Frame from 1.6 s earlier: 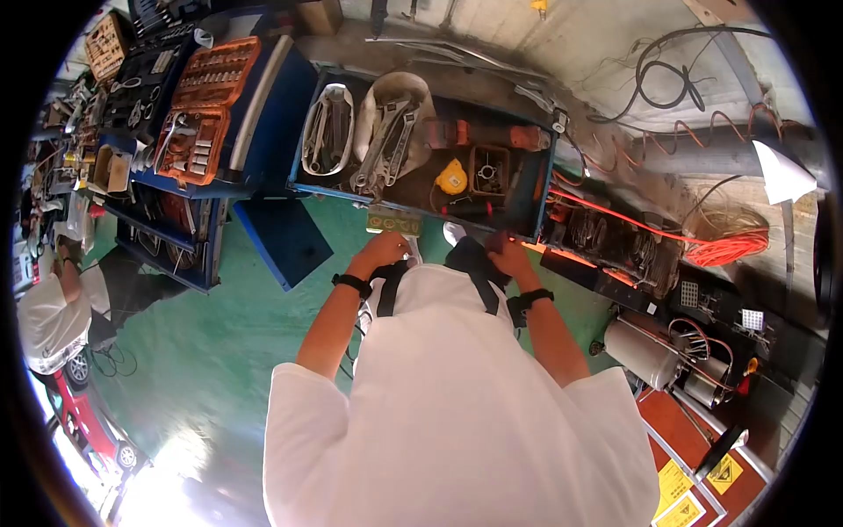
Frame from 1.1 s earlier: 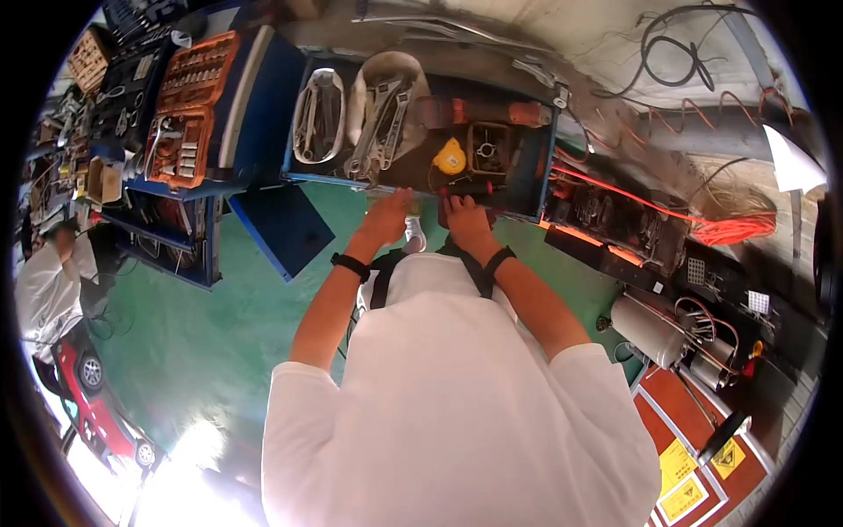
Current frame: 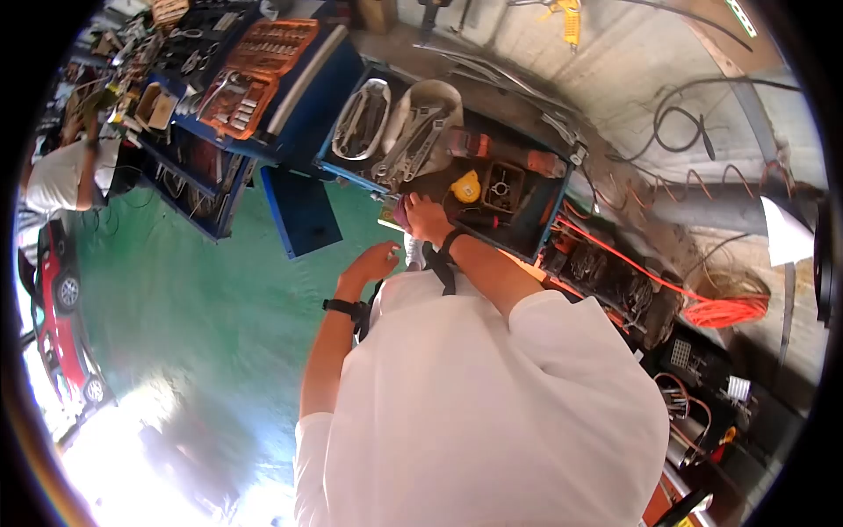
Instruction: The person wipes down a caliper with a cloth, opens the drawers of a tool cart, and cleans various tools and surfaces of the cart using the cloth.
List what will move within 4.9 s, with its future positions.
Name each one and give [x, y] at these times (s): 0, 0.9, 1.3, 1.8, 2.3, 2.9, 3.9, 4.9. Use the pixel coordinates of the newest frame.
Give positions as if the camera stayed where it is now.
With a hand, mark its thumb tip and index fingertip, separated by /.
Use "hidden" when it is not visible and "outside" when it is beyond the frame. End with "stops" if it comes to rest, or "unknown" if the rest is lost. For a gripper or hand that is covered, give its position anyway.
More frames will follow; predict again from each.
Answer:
maroon cloth: [403, 211] [482, 250] [511, 269] [465, 249] [391, 258] [366, 248] [283, 233] [275, 222]
blue tool cart door: [302, 211] [302, 211] [302, 211] [302, 211] [302, 211] [296, 207] [291, 214] [278, 221]
left hand: [396, 258]/[398, 244] [490, 231]/[489, 239] [517, 253]/[507, 257] [440, 233]/[443, 227] [277, 278]/[280, 277] [292, 259]/[290, 257] [291, 253]/[294, 257] [281, 260]/[283, 259]
right hand: [410, 229]/[409, 200] [478, 266]/[480, 243] [507, 281]/[519, 251] [469, 261]/[468, 235] [392, 257]/[379, 237] [368, 248]/[362, 226] [287, 232]/[274, 224] [287, 229]/[273, 220]

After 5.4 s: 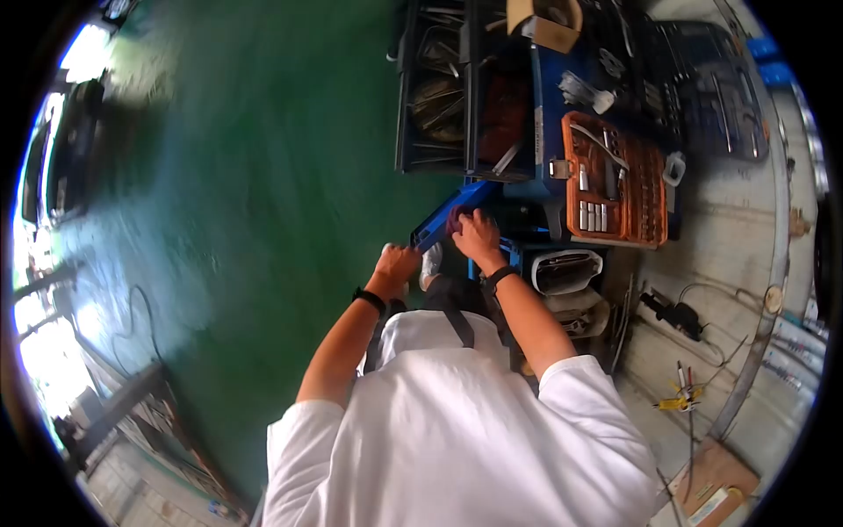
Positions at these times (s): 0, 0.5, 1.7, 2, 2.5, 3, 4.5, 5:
maroon cloth: [458, 219] [451, 237] [465, 202] [473, 126] [468, 143] [477, 108] [448, 150] [445, 155]
steel caliper: [507, 158] [507, 158] [507, 158] [511, 156] [504, 155] [499, 173] [480, 151] [480, 154]
blue tool cart door: [449, 215] [447, 224] [482, 218] stops
left hand: [411, 263]/[415, 255] [395, 277]/[418, 256] [444, 209]/[486, 177] [471, 136]/[480, 96] [467, 156]/[474, 116] [487, 122]/[484, 82] [460, 127]/[469, 151] [454, 134]/[464, 162]
right hand: [459, 234]/[462, 220] [449, 253]/[451, 234] [498, 212]/[507, 220] [507, 172]/[493, 180] [497, 164]/[484, 173] [484, 188]/[472, 196] [449, 179]/[436, 189] [420, 181]/[415, 193]

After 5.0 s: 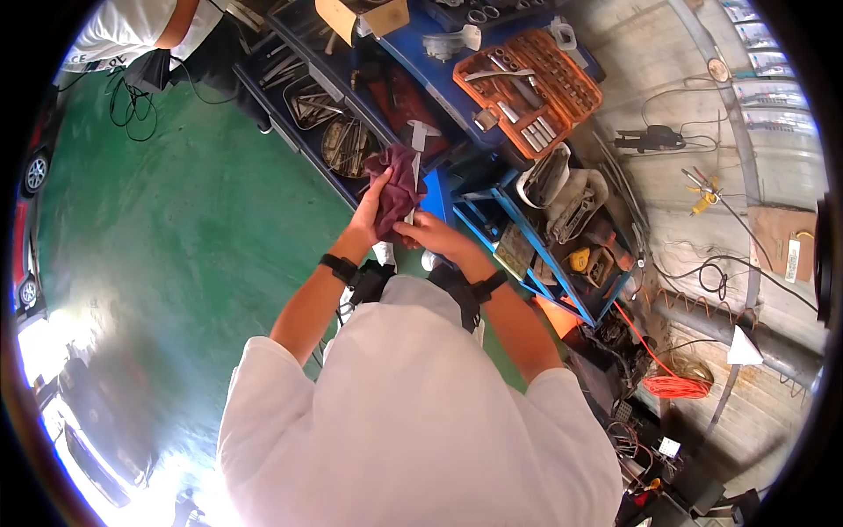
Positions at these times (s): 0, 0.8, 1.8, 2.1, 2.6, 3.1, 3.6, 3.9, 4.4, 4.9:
maroon cloth: [395, 188] [408, 190] [440, 215] [498, 253] [532, 271] [535, 285] [543, 302] [498, 287] [431, 236] [399, 226]
steel caliper: [416, 161] [443, 153] [485, 175] [544, 216] [568, 232] [578, 222] [582, 214] [565, 191] [427, 146] [412, 121]
left hand: [387, 168]/[412, 179] [415, 207]/[409, 171] [445, 239]/[443, 190] [500, 281]/[504, 225] [535, 296]/[531, 247] [542, 308]/[534, 261] [543, 329]/[536, 274] [503, 311]/[497, 267] [425, 256]/[427, 216] [397, 243]/[394, 207]
right hand: [396, 225]/[400, 234] [573, 524]/[529, 510] [627, 276]/[624, 250] [575, 230]/[571, 219] [600, 231]/[595, 232] [594, 263]/[572, 230] [570, 263]/[564, 257] [576, 199]/[560, 201] [445, 163]/[453, 165] [421, 137]/[423, 124]

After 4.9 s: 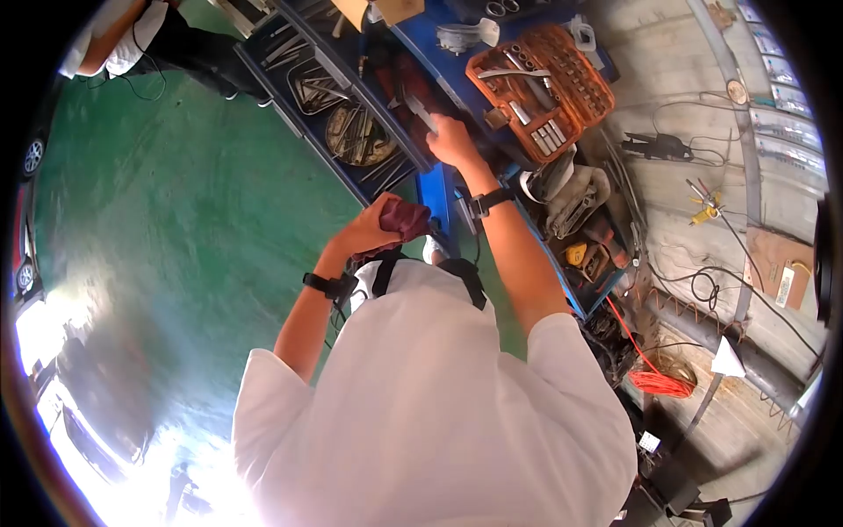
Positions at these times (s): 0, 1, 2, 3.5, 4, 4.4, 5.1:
maroon cloth: [403, 221] [458, 218] [445, 216] [452, 213] [443, 226] stops
steel caliper: [420, 112] [438, 119] hidden hidden hidden hidden hidden
blue tool cart door: [437, 204] [437, 204] [437, 204] [437, 204] [443, 200] [440, 193] [439, 186]
left hand: [400, 238]/[399, 202] [431, 250]/[436, 254] [442, 275]/[441, 282] [347, 277]/[340, 272] [454, 226]/[433, 207] [439, 220]/[430, 200] [435, 218]/[425, 202]
right hand: [429, 131]/[432, 117] [461, 229]/[467, 204] [439, 222]/[456, 197] [449, 219]/[461, 193] [437, 240]/[444, 215] [452, 226]/[451, 212] [454, 239]/[447, 233]

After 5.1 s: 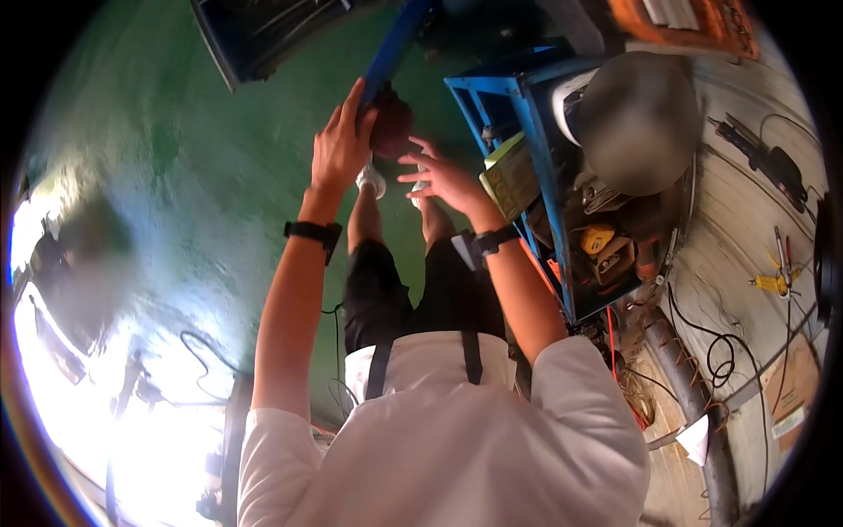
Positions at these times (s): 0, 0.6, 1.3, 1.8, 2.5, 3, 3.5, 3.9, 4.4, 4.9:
maroon cloth: [389, 125] [405, 85] [386, 68] [373, 115] [400, 161] [404, 92] [370, 151] [374, 98] [337, 159] [380, 190]
blue tool cart door: [391, 55] [399, 80] [385, 76] [370, 100] [400, 80] [384, 94] [386, 77] [377, 84] [376, 77] [395, 76]
left hand: [374, 113]/[362, 81] [353, 154]/[353, 128] [332, 143]/[316, 141] [332, 140]/[328, 137] [375, 189]/[372, 173] [361, 183]/[355, 165] [348, 176]/[341, 162] [334, 169]/[328, 155] [319, 160]/[317, 144] [353, 179]/[360, 164]
right hand: [407, 157]/[407, 145] [378, 77]/[428, 60] [353, 80]/[361, 77] [363, 51]/[372, 44] [386, 174]/[392, 146] [390, 94]/[387, 85] [356, 155]/[359, 145] [362, 101]/[366, 91] [326, 163]/[334, 145] [367, 210]/[379, 191]

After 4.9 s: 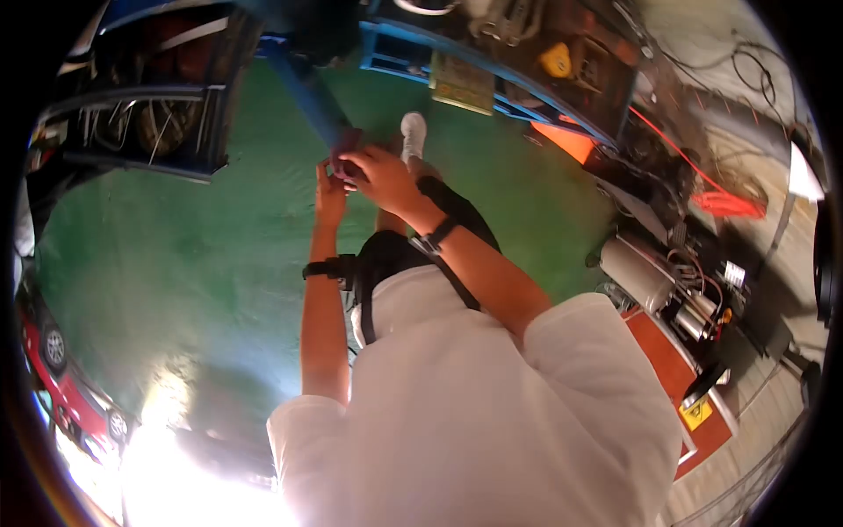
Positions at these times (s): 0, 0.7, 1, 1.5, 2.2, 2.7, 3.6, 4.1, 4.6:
maroon cloth: [348, 158] [373, 146] [351, 157] outside outside outside outside outside outside
blue tool cart door: [310, 95] [297, 71] stops
left hand: [338, 173]/[334, 160] [350, 152]/[342, 131] [398, 180]/[388, 148] [425, 57]/[413, 30] outside outside outside outside outside
right hand: [351, 177]/[348, 159] [378, 164]/[353, 127] [376, 206]/[362, 151] outside outside outside outside outside outside

